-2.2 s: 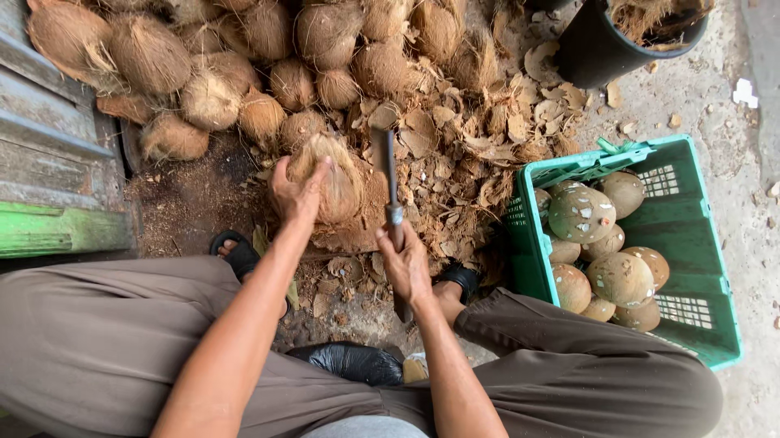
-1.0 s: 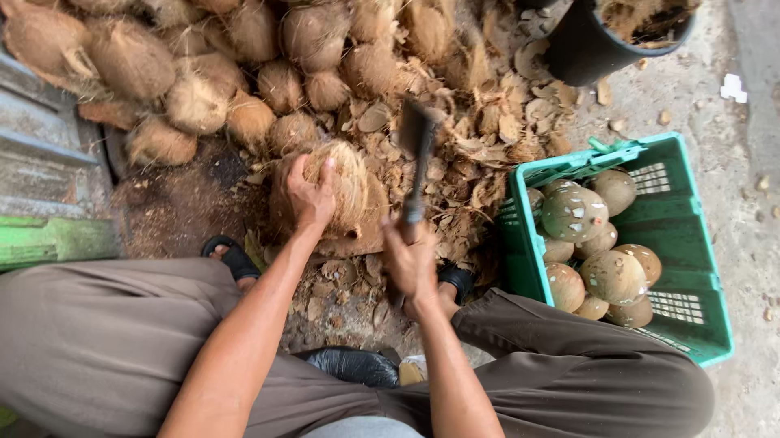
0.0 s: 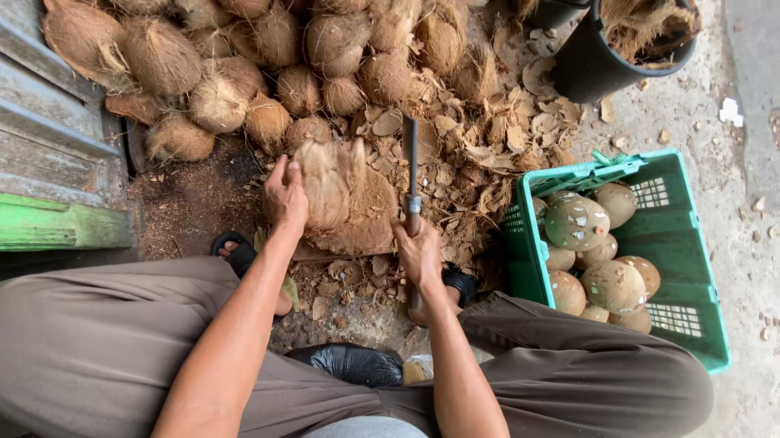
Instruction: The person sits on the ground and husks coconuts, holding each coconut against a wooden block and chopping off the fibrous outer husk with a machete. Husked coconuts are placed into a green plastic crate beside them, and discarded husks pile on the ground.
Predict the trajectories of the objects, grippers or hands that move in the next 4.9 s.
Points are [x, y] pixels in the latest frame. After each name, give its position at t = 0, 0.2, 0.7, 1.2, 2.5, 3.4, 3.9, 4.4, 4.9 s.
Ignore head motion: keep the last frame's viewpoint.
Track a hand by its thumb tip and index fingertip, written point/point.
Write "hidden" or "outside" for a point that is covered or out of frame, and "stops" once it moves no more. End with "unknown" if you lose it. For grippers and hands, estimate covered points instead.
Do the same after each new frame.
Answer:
brown fibrous coconut: [322, 185] [311, 191] [319, 185] [311, 181] [329, 185] [317, 190] [332, 195] [330, 202] [341, 209]
wooden-handled machete: [413, 207] [414, 218] [401, 222] stops
strip of coconut husk: [357, 168] [352, 167] [369, 169] [381, 238] [369, 223] [365, 250] [393, 250] [389, 267] [407, 281]
left hand: [293, 163]/[281, 155] [317, 168]/[279, 160] [344, 182]/[288, 159] [326, 170]/[291, 159] [342, 171]/[303, 149] [330, 189]/[307, 160] [342, 200]/[318, 169] [349, 211]/[329, 183] [359, 208]/[338, 187]
right hand: [396, 222]/[402, 239] [404, 233]/[409, 242] [354, 174]/[352, 182] [366, 236]/[371, 252] [354, 221]/[366, 211] [361, 249]/[367, 252] [392, 254]/[403, 243] [396, 277]/[400, 247] [422, 288]/[420, 267]

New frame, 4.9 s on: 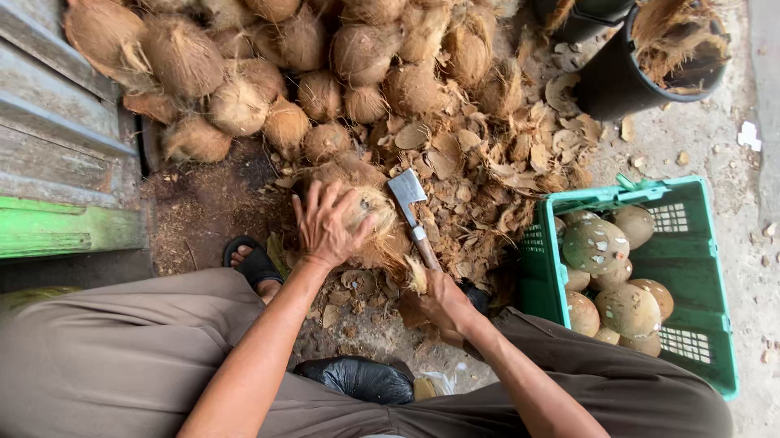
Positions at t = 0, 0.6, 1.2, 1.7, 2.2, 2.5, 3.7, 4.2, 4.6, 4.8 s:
brown fibrous coconut: [356, 217] [348, 215] [356, 226] [356, 227] [344, 216] [338, 210] [350, 192] stops
wooden-handled machete: [420, 237] [420, 237] [420, 237] [420, 237] [415, 233] [429, 233] [511, 190] [526, 195] [444, 218] [516, 210]
strip of coconut husk: [414, 287] [446, 333] [454, 310] [672, 25] [677, 42] stops
left hand: [375, 218]/[353, 194] [350, 191]/[339, 182] [361, 205]/[346, 192] [361, 209]/[351, 198] [345, 194]/[318, 163] [331, 193]/[285, 185] [325, 155]/[311, 157] [338, 163]/[320, 158] [337, 167]/[325, 164] [336, 169]/[324, 166]
right hand: [429, 297]/[429, 275] [457, 327]/[451, 311] [457, 328]/[461, 312] [624, 70]/[630, 42] [414, 254]/[428, 232] [419, 251]/[429, 244] [467, 215]/[467, 215] [474, 218]/[466, 236] [419, 239]/[424, 258] [462, 218]/[452, 233]

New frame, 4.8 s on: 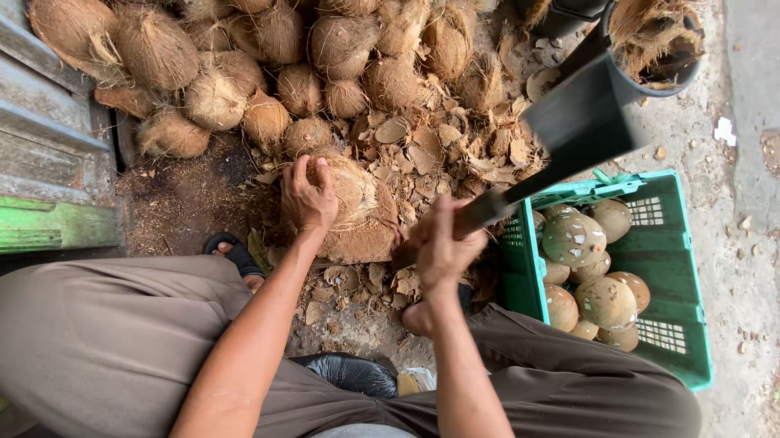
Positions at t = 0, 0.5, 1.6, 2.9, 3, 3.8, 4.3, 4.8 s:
brown fibrous coconut: [336, 193] [337, 197] [331, 192] [322, 201] [320, 202] [327, 199] [328, 193] [331, 190]
wooden-handled machete: [492, 204] [461, 201] [457, 219] [374, 241] [403, 220] [374, 230] [434, 225] [412, 233]
left hand: [319, 165]/[308, 162] [320, 170]/[310, 167] [327, 170]/[309, 159] [322, 184]/[307, 179] [321, 182]/[305, 177] [335, 184]/[319, 174] [333, 174]/[306, 168] [340, 173]/[314, 166]
right hand: [443, 213]/[433, 229] [412, 210]/[409, 230] [410, 222]/[410, 244] [353, 259]/[358, 272] [377, 241]/[387, 262] [361, 251]/[366, 267] [396, 232]/[399, 256] [372, 244]/[376, 260]

